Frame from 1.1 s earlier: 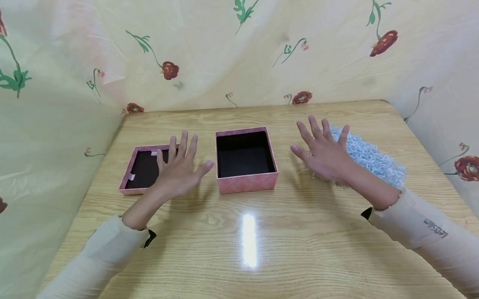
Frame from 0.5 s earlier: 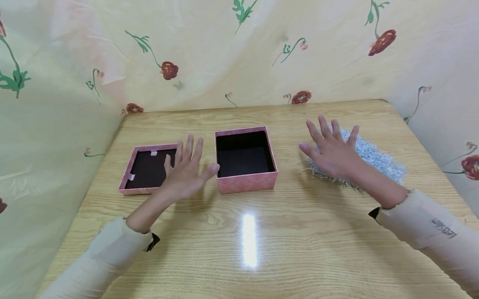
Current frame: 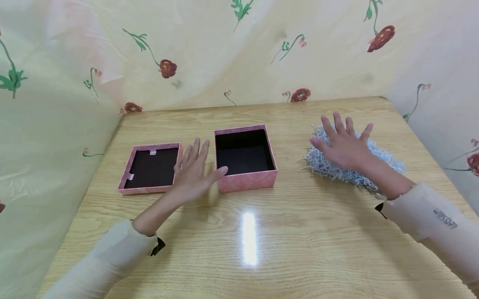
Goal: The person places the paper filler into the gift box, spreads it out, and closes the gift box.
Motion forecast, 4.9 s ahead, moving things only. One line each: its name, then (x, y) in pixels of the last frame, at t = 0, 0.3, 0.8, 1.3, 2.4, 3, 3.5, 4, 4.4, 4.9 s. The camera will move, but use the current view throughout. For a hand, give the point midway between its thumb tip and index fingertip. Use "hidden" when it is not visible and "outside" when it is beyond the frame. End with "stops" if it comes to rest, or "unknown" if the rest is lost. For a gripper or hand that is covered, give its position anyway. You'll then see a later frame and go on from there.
light blue shredded paper filler: (352, 164) (352, 164) (352, 164) (352, 164) (350, 159) (348, 156) (350, 145) (348, 138) (339, 131) (322, 130)
right hand: (325, 126) (336, 125) (342, 126) (342, 132) (341, 148) (350, 141) (352, 130) (347, 124) (337, 121) (317, 121)

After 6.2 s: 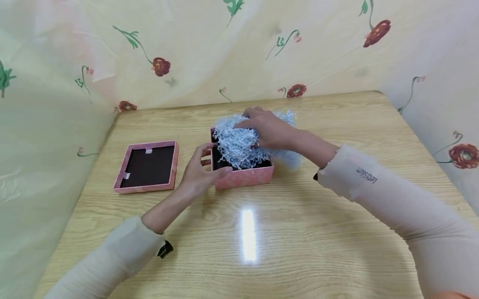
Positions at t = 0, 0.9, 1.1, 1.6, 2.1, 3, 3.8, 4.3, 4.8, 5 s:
light blue shredded paper filler: (247, 141) (241, 148) (240, 148) (233, 152) (232, 151) (236, 151) (249, 151) stops
right hand: (253, 136) (235, 153) (233, 154) (236, 145) (237, 152) (236, 144) (264, 138) (282, 139) (298, 144) (302, 148)

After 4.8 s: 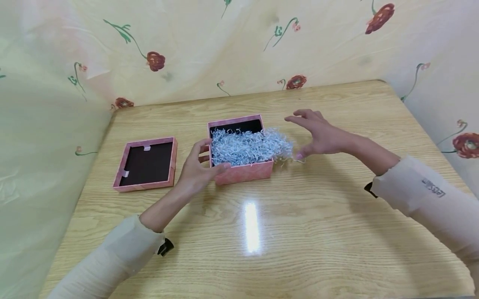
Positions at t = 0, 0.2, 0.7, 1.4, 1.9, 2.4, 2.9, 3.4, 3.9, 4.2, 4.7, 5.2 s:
light blue shredded paper filler: (247, 146) (247, 146) (247, 146) (247, 146) (247, 146) (247, 146) (247, 146) (247, 146) (247, 146) (247, 146) (247, 146) (230, 150)
single blue paper shred: (299, 160) (299, 160) (299, 160) (299, 160) (299, 160) (299, 161) (304, 153) (309, 133) (291, 120) (265, 119) hidden hidden
right hand: (298, 139) (302, 142) (308, 156) (313, 157) (315, 145) (312, 159) (315, 155) (317, 136) (299, 122) (274, 123) (246, 139) (234, 144)

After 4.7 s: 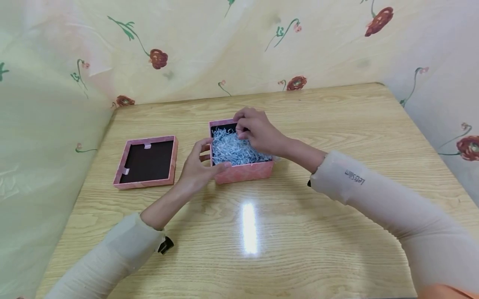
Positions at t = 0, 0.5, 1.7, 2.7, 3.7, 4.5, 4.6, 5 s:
right hand: (247, 137) (235, 143) (241, 132) (275, 136) (242, 149) (231, 154) (231, 150) (237, 134)

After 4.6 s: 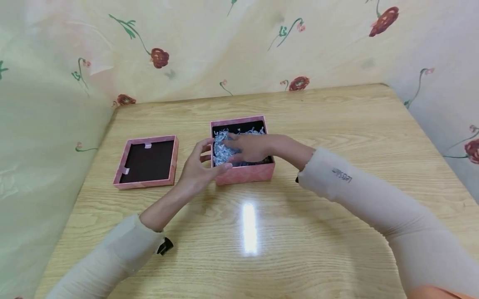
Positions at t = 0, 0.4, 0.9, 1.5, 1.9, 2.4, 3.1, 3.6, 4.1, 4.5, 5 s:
light blue shredded paper filler: (232, 147) (242, 149) stops
right hand: (232, 151) (238, 134) (241, 121) unknown

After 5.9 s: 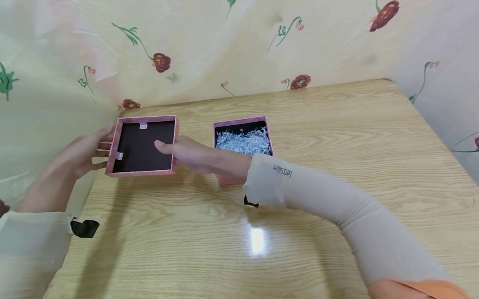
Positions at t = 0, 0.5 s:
pink gift box lid: (143, 146) (155, 126)
left hand: (126, 132) (130, 113)
right hand: (162, 144) (179, 121)

